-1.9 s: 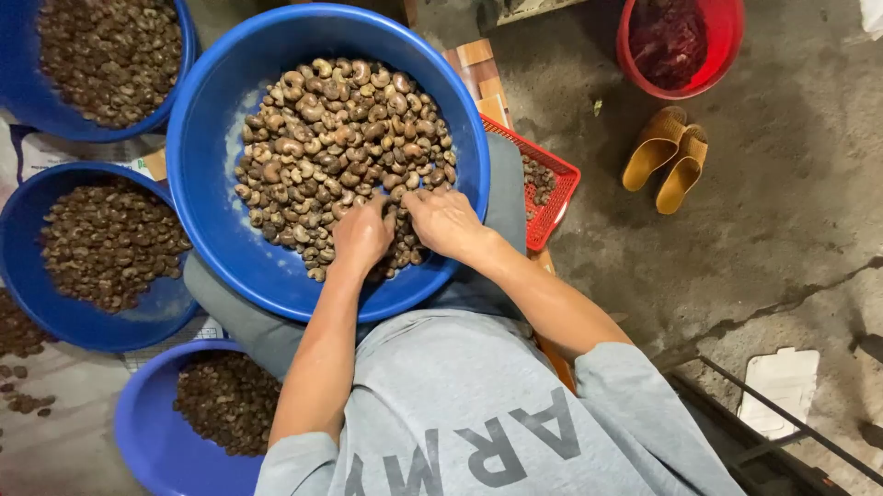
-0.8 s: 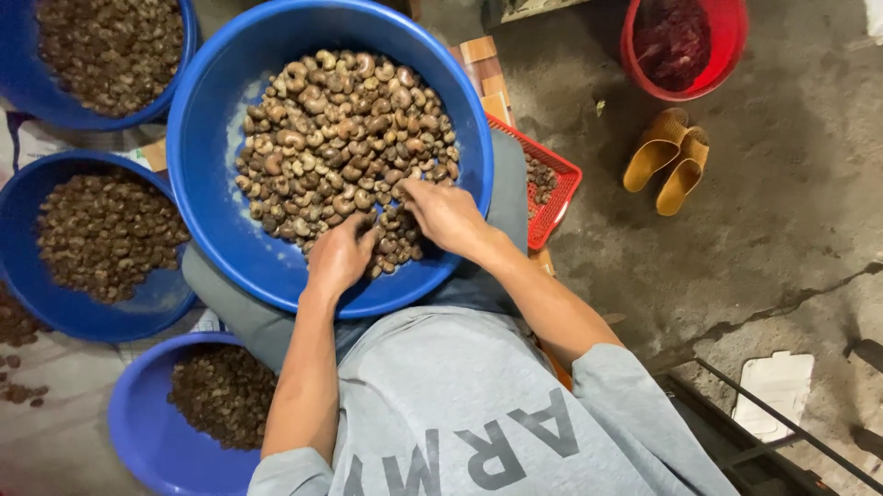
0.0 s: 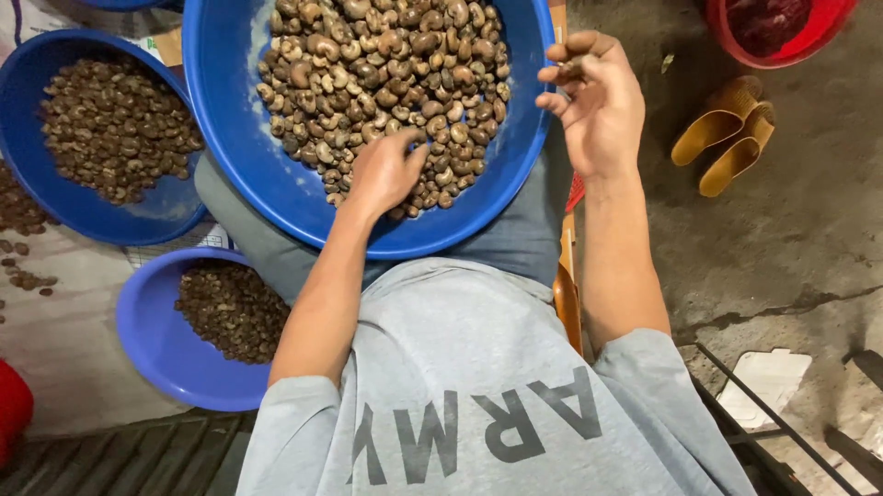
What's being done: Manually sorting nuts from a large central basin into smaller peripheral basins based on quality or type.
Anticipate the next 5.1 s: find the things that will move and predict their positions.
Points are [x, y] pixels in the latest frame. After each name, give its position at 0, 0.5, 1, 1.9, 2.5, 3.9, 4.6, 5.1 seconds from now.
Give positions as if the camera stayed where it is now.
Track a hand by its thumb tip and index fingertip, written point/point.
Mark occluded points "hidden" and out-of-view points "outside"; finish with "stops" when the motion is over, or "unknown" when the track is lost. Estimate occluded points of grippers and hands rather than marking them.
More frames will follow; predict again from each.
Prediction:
left hand: [422, 153]/[422, 138] [456, 115]/[461, 111] [416, 134]/[411, 129] [393, 122]/[391, 123] [387, 116]/[391, 122] [363, 130]/[375, 120] [367, 128]/[371, 116] [385, 115]/[380, 100]
right hand: [590, 62]/[576, 38] [550, 74]/[550, 73] [475, 80]/[480, 82] [449, 64]/[455, 71] [434, 94]/[441, 79] [452, 64]/[448, 53] [427, 79]/[445, 81] [519, 13]/[510, 43]

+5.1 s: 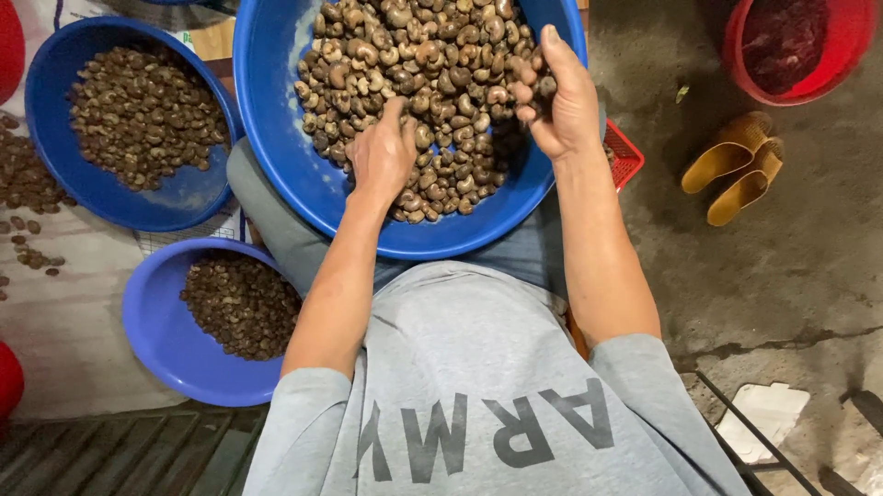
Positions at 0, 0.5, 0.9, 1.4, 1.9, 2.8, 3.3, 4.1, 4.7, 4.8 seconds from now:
handful of cashew nuts: [541, 94] [543, 89] [545, 86] [547, 81] [527, 95] hidden hidden hidden [420, 159] [430, 165]
left hand: [409, 123]/[405, 109] [420, 126]/[414, 99] [425, 141]/[432, 123] [430, 150]/[430, 138] [431, 175]/[437, 154] [449, 158]/[442, 147] [369, 141]/[387, 130] [410, 186]/[403, 173] [400, 124]/[401, 121] [423, 136]/[415, 126]
right hand: [555, 35]/[542, 63] [468, 102]/[473, 73] [468, 81]/[473, 94] [581, 33]/[556, 45] [529, 45]/[525, 47] [492, 88]/[489, 90] [464, 143]/[464, 119] [448, 142]/[448, 139] [428, 133]/[423, 148] [431, 123]/[421, 148]

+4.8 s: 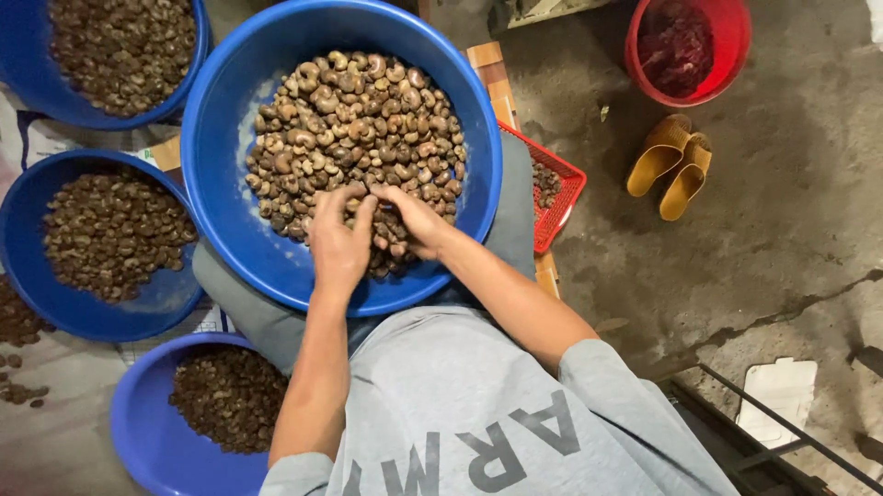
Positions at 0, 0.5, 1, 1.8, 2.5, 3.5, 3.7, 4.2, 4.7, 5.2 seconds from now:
handful of cashew nuts: [384, 225] [448, 188] [516, 149] [548, 195] hidden hidden hidden hidden hidden hidden
left hand: [371, 201]/[362, 194] [404, 211]/[398, 184] [362, 215]/[359, 190] [367, 244]/[368, 229] [403, 232]/[409, 210] [377, 225]/[387, 211] [365, 218]/[375, 214] [370, 181]/[366, 167] [364, 195]/[365, 189] [363, 195]/[368, 193]
right hand: [377, 188]/[373, 211] [380, 176]/[365, 189] [539, 110]/[506, 113] [571, 178]/[557, 186] [437, 188]/[425, 165] [429, 238]/[424, 229] [427, 242]/[420, 229] [421, 237]/[410, 215] [427, 160]/[431, 151] [426, 156]/[434, 154]

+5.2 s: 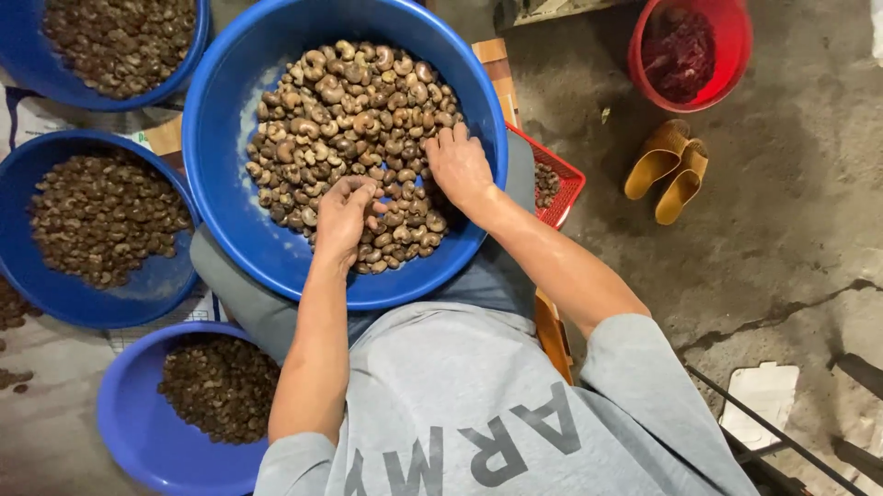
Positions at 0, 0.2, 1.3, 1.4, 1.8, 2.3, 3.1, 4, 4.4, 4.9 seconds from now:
left hand: [368, 187]/[373, 185] [375, 187]/[378, 185] [371, 169]/[393, 182] [374, 168]/[383, 178] [369, 169]/[377, 198] [364, 174]/[379, 192] [380, 187]/[390, 197] [407, 193]/[411, 189] [440, 179]/[437, 175] [445, 173]/[432, 158]
right hand: [431, 149]/[440, 147] [429, 149]/[440, 149] [413, 186]/[415, 178] [400, 209]/[393, 190] [444, 161]/[448, 152] [449, 167]/[442, 154] [430, 204]/[426, 196] [474, 140]/[475, 116] [503, 130]/[500, 150] [491, 143]/[485, 166]

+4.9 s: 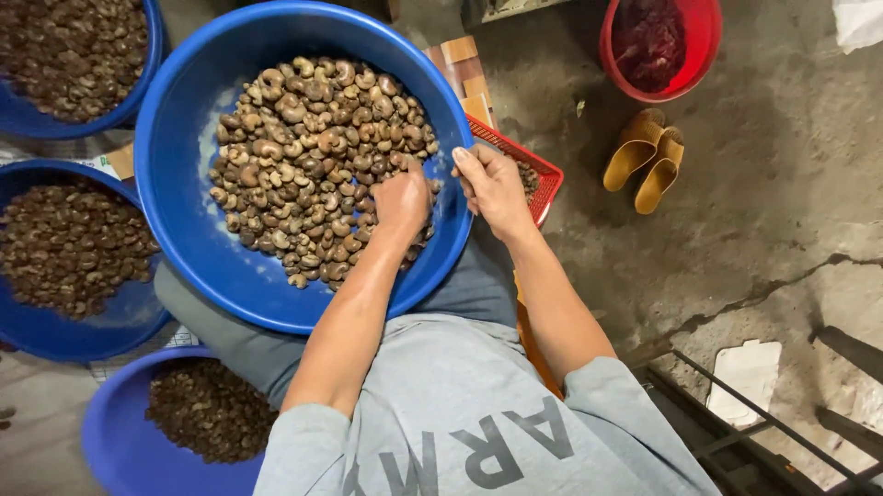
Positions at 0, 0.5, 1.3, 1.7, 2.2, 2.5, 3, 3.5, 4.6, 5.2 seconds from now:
large blue basin of cashew nuts: [305, 168] [307, 168] [303, 171] [304, 178] [296, 188] [296, 188] [301, 188] [309, 177] stops
left hand: [421, 181]/[406, 167] [416, 177]/[436, 187] [424, 193]/[420, 181] [424, 193]/[414, 184] [422, 186]/[415, 195] [420, 185]/[413, 177] [418, 196]/[413, 189] [323, 211]/[333, 210] [307, 215]/[321, 207] [350, 181]/[342, 160]
right hand: [461, 151]/[457, 174] [461, 150]/[457, 173] [457, 148]/[455, 172] [463, 149]/[458, 172] [458, 148]/[455, 171] [457, 148]/[456, 169] [451, 149]/[452, 169] [370, 140]/[383, 125] [378, 163]/[377, 142] [409, 197]/[401, 183]

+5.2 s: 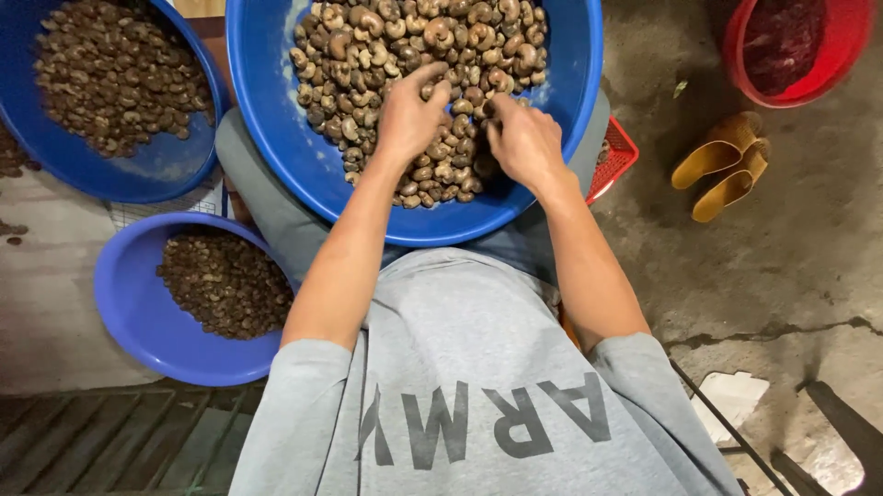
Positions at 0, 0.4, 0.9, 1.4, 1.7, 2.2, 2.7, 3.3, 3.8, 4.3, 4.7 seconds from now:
left hand: [445, 91]/[441, 64] [446, 139]/[448, 119] [443, 115]/[436, 109] [441, 116]/[441, 104] [447, 133]/[451, 104] [470, 90]/[471, 60] [464, 95]/[463, 68] [469, 103]/[458, 69] [468, 114]/[463, 89] [476, 85]/[484, 48] [479, 89]/[486, 62]
right hand: [501, 129]/[498, 111] [483, 81]/[485, 74] [464, 84]/[476, 72] [473, 143]/[470, 118] [492, 113]/[499, 74] [487, 144]/[484, 104] [487, 154]/[482, 118] [485, 154]/[482, 125] [503, 108]/[510, 80] [490, 140]/[498, 108] [519, 105]/[525, 82]

